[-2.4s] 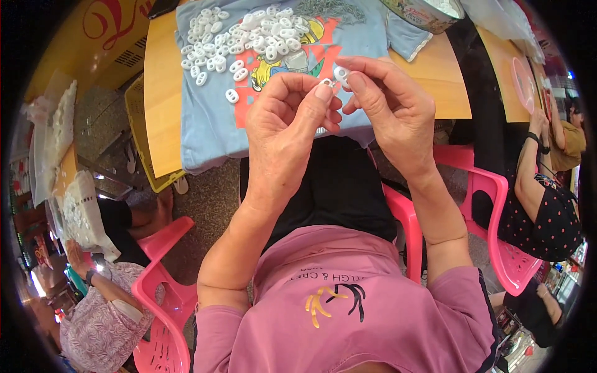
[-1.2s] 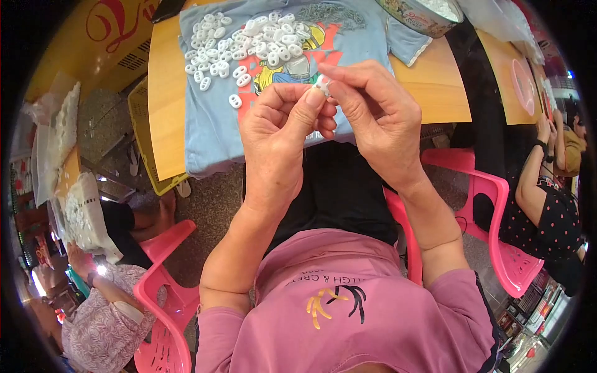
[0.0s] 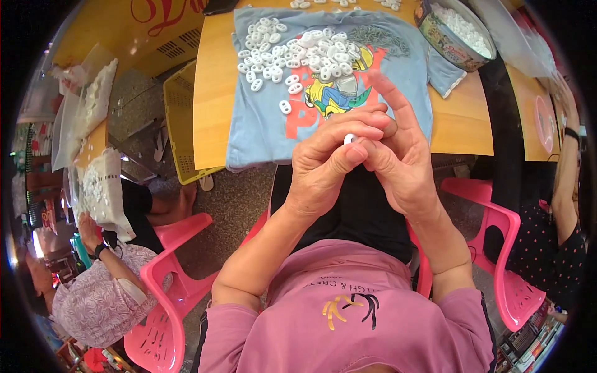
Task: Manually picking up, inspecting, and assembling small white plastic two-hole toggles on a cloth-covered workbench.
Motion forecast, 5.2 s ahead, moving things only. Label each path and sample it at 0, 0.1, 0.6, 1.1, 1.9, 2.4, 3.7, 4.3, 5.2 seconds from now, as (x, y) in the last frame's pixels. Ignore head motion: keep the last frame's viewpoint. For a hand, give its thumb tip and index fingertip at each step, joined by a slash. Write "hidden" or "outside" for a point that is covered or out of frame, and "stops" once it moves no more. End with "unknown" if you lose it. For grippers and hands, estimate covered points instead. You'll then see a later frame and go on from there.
white two-hole toggle shell: (350, 140) (347, 138) (168, 109) hidden hidden hidden hidden hidden hidden
left hand: (362, 151)/(378, 134) (357, 148)/(373, 130) (178, 107)/(167, 92) (283, 116)/(276, 105) (290, 75)/(292, 63) (306, 80)/(306, 70) (310, 97)/(316, 83) (326, 91)/(324, 77) (315, 93)/(316, 79)
right hand: (366, 141)/(375, 79) (364, 139)/(369, 78) (374, 87)/(367, 75) (296, 89)/(293, 74) (338, 122)/(339, 111) (357, 113)/(359, 102) (361, 92)/(357, 80) (360, 84)/(344, 67) (331, 61)/(334, 55)

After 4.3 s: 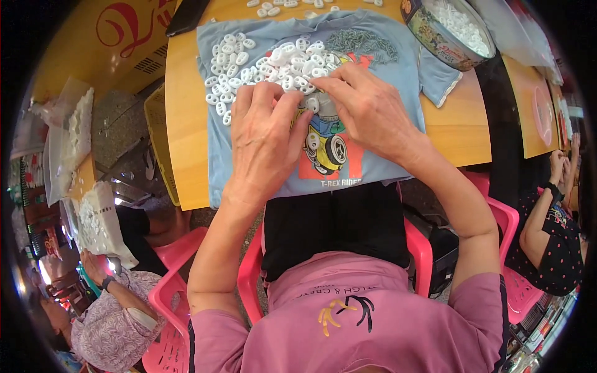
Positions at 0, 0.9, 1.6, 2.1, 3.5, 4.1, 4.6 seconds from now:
white plastic toggle insert: hidden hidden hidden hidden (328, 139) (315, 122) (327, 129)
left hand: (303, 115)/(299, 100) (290, 121)/(289, 105) (279, 128)/(276, 116) (287, 123)/(287, 112) (325, 153)/(318, 133) (315, 133)/(316, 119) (328, 134)/(323, 122)
right hand: (341, 100)/(321, 84) (305, 78)/(308, 71) (303, 77)/(309, 70) (306, 78)/(312, 73) (344, 140)/(337, 145) (375, 77)/(378, 71) (375, 66)/(379, 59)

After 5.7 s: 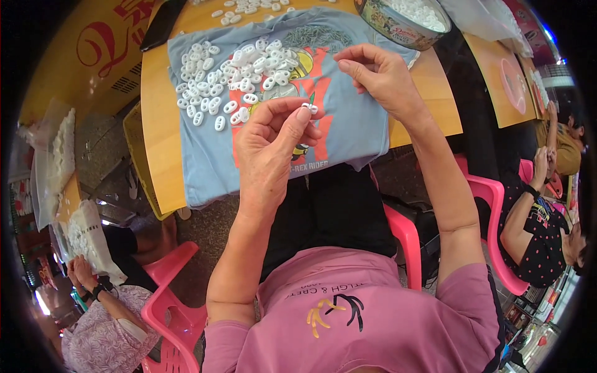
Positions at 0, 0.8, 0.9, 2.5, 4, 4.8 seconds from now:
white plastic toggle insert: (310, 108) (292, 105) (292, 105) (288, 103) (298, 105) (302, 110)
left hand: (304, 109)/(305, 102) (287, 106)/(289, 99) (286, 106)/(289, 98) (282, 103)/(285, 97) (300, 109)/(296, 101) (306, 114)/(298, 114)
right hand: (340, 66)/(337, 62) (315, 53)/(316, 48) (315, 53)/(317, 47) (322, 53)/(320, 47) (315, 92)/(306, 93) (313, 103)/(309, 99)

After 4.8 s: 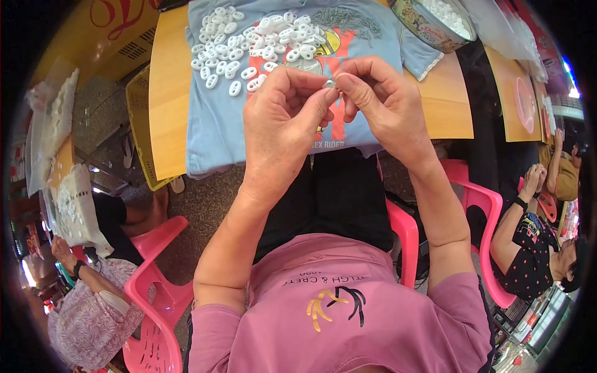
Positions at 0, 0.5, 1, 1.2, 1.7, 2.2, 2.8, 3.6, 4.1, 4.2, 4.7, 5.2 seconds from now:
white plastic toggle insert: (329, 85) (333, 79) (333, 83) (333, 85) (337, 95) (329, 86) (315, 85) (259, 53) (307, 69) (309, 70) (316, 74) (318, 75)
white two-hole toggle shell: hidden hidden hidden hidden hidden hidden hidden (301, 44) (332, 65) (333, 69) (336, 64) (344, 64)
left hand: (333, 89)/(323, 88) (332, 82)/(328, 75) (335, 86)/(331, 85) (337, 88)/(332, 90) (337, 98)/(333, 97) (326, 86)/(327, 89) (313, 86)/(313, 89) (256, 57)/(258, 55) (304, 70)/(304, 66) (305, 71)/(306, 68) (313, 76)/(313, 74) (317, 78)/(313, 77)
right hand: (343, 80)/(336, 76) (349, 77)/(340, 73) (351, 84)/(354, 77) (354, 84)/(356, 76) (350, 102)/(353, 96) (347, 88)/(350, 86) (332, 90)/(331, 87) (308, 48)/(300, 41) (337, 65)/(332, 56) (337, 71)/(333, 63) (354, 66)/(343, 65) (357, 71)/(343, 59)

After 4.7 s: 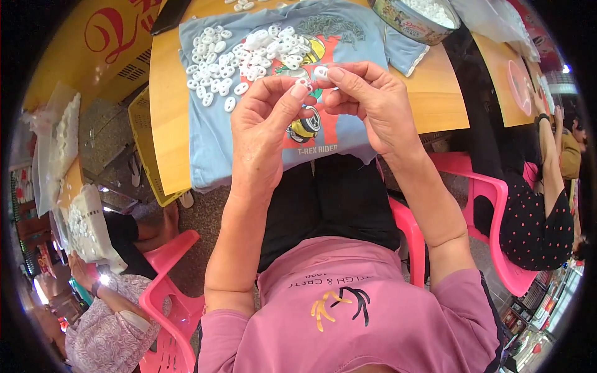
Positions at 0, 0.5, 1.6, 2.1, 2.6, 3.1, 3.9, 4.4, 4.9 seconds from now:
white two-hole toggle shell: (322, 72) (329, 71) (313, 78) (317, 72) (310, 103) (154, 98) hidden hidden hidden
left hand: (300, 86)/(300, 84) (304, 88)/(301, 86) (304, 87)/(305, 90) (310, 85)/(316, 76) (314, 111)/(339, 97) (166, 94)/(166, 74) (135, 147)/(119, 150) (228, 109)/(227, 95) (287, 113)/(288, 99)
right hand: (338, 71)/(329, 71) (340, 76)/(327, 66) (322, 86)/(317, 73) (331, 76)/(324, 53) (330, 106)/(327, 57) (348, 52)/(346, 44) (311, 60)/(309, 54) (313, 78)/(309, 69) (287, 60)/(290, 51)

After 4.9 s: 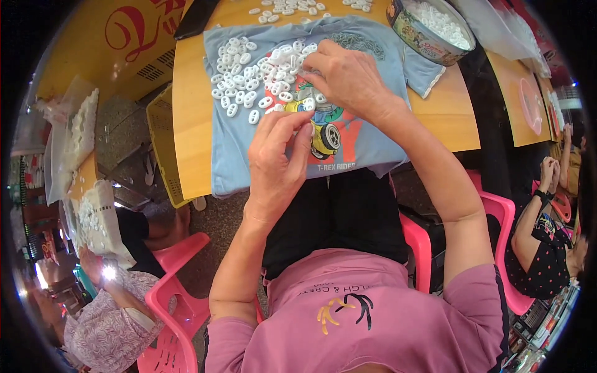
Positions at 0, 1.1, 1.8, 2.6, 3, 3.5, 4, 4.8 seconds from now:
white plastic toggle insert: (311, 127) (332, 109) (329, 118) (324, 111) (326, 109) (336, 111) (335, 113) (359, 128)
small metal spring: hidden hidden hidden (381, 65) (342, 99) (341, 110) (339, 114) (364, 128)
left hand: (309, 129)/(310, 116) (329, 118)/(330, 111) (327, 119)/(326, 115) (319, 111)/(320, 109) (324, 110)/(324, 110) (334, 115)/(332, 114) (335, 118)/(331, 117) (359, 131)/(357, 130)
right hand: (309, 75)/(312, 67) (340, 113)/(339, 112) (378, 67)/(385, 64) (383, 65)/(385, 60) (353, 95)/(343, 92) (349, 102)/(339, 106) (346, 108)/(340, 108) (370, 127)/(373, 127)

